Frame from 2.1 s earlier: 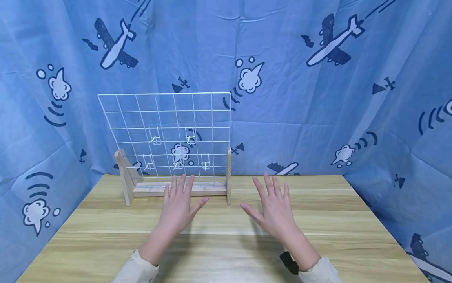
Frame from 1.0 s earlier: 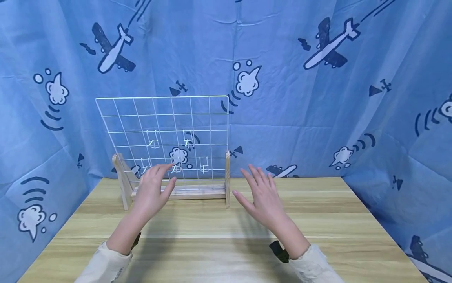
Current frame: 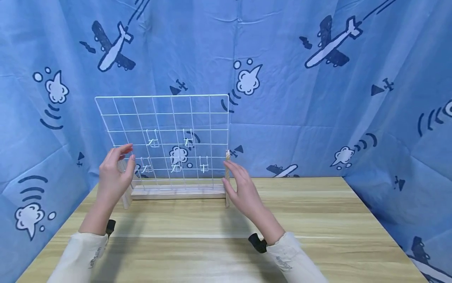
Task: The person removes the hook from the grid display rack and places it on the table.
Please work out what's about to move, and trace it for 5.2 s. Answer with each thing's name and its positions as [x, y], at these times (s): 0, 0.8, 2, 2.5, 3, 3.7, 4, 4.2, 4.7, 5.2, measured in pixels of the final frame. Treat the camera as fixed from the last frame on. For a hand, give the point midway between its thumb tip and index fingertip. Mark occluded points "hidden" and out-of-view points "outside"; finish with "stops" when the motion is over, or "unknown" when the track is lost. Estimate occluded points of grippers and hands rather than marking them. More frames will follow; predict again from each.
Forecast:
left hand: [140, 151] [111, 143] [123, 152] stops
right hand: [230, 170] [218, 170] [213, 170] [211, 170] [210, 169] [208, 167] [209, 166] [209, 167] [212, 165] [216, 164]

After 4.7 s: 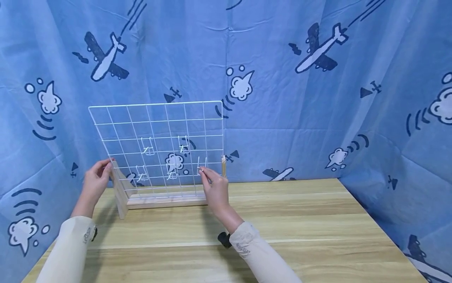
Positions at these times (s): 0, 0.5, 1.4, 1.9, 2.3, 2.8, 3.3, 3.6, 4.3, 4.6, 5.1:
white wire hook: [202, 167] [205, 165] [222, 173] [230, 181] [234, 188] [236, 195] [236, 199] [235, 203] [233, 214] [233, 216] [232, 220]
right hand: [208, 170] [211, 169] [230, 177] [239, 188] [243, 196] [246, 202] [246, 206] [246, 210] [244, 219] [246, 221] [243, 227]

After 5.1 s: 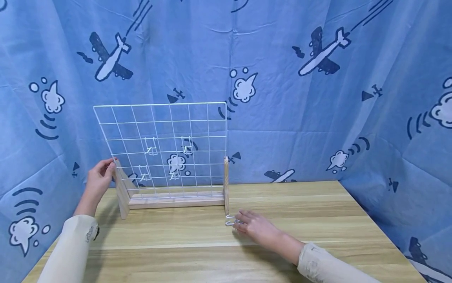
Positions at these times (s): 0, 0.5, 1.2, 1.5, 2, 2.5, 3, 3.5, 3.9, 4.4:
right hand: [245, 228] [242, 232] [241, 235] [240, 236] [241, 228] [232, 207] [218, 186] [206, 169] [198, 159] [192, 153]

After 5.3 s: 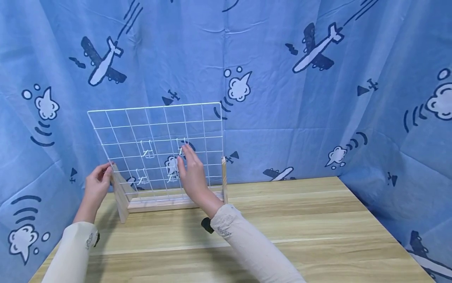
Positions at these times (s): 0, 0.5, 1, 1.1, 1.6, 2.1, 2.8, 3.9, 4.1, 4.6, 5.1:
white wire hook: [182, 148] [182, 148] [179, 148] [179, 148] [179, 146] [180, 144] [181, 145] [199, 148] [201, 152] [205, 161] [208, 172]
right hand: [188, 151] [186, 150] [185, 149] [185, 149] [185, 147] [185, 145] [188, 147] [207, 153] [209, 157] [213, 169] [216, 179]

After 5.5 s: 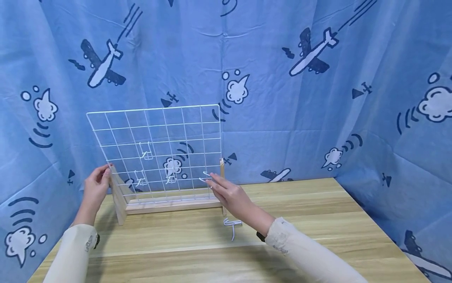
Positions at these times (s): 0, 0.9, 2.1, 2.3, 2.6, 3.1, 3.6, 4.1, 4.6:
white wire hook: [208, 179] [209, 199] [211, 218] [211, 219] [211, 220] [210, 222] stops
right hand: [217, 186] [216, 206] [220, 223] [221, 224] [221, 226] [217, 232] [217, 235] [217, 236] [215, 233]

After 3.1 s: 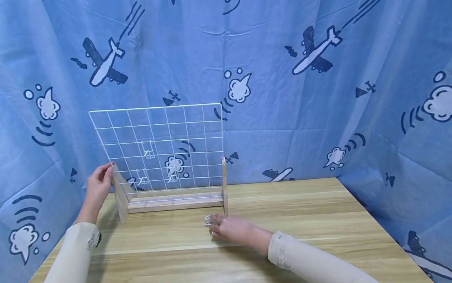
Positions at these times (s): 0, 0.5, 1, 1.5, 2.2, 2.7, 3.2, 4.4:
right hand: [219, 231] [218, 234] [218, 235] [216, 232] [209, 208] [204, 197] [197, 190] [180, 183]

